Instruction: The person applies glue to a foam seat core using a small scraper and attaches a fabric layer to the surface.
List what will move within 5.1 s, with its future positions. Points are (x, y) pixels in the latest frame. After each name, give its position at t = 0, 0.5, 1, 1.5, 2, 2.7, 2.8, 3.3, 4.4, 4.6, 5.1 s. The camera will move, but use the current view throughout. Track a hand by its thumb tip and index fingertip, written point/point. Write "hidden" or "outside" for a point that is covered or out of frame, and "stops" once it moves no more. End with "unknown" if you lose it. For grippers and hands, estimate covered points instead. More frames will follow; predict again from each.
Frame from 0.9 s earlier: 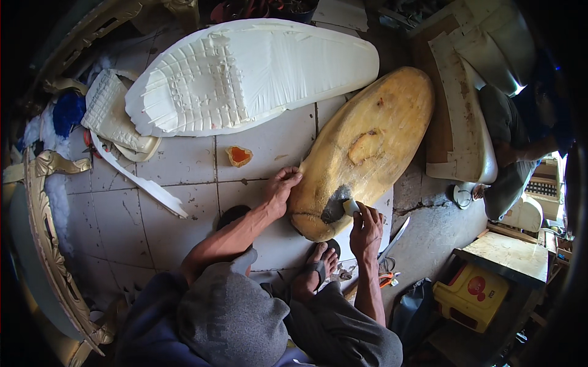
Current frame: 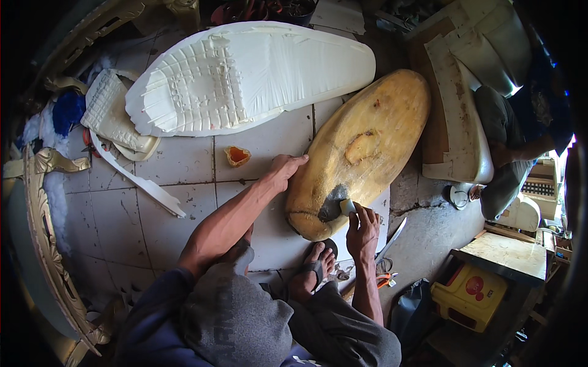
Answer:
small pale glue scraper: (347, 208) (347, 208) (348, 207) (345, 205) (361, 172) (370, 187) (385, 182) (321, 238) (368, 209) (317, 237) (316, 235)
left hand: (309, 157)/(310, 163) (303, 158)/(301, 161) (300, 156)/(295, 147) (295, 146)/(301, 147) (285, 166)/(292, 165) (285, 168)/(295, 171) (286, 167)/(296, 172) (286, 170)/(295, 174) (293, 171)/(303, 175) (287, 170)/(297, 173) (280, 168)/(290, 171)

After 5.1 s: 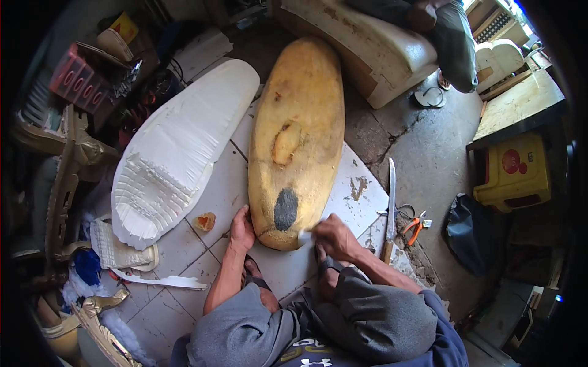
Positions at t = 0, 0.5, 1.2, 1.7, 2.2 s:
yellow foam seat core: (296, 144) (296, 144) (294, 159) (309, 192) (312, 197)
small pale glue scraper: (305, 238) (352, 140) (367, 194) (375, 181) (365, 183)
left hand: (245, 205)/(257, 201) (223, 245)/(222, 239) (239, 244)/(248, 236) (233, 260)/(245, 252) (221, 256)/(235, 243)
right hand: (320, 237)/(310, 231) (358, 145)/(356, 135) (372, 200)/(370, 195) (380, 190)/(378, 182) (371, 191)/(371, 182)

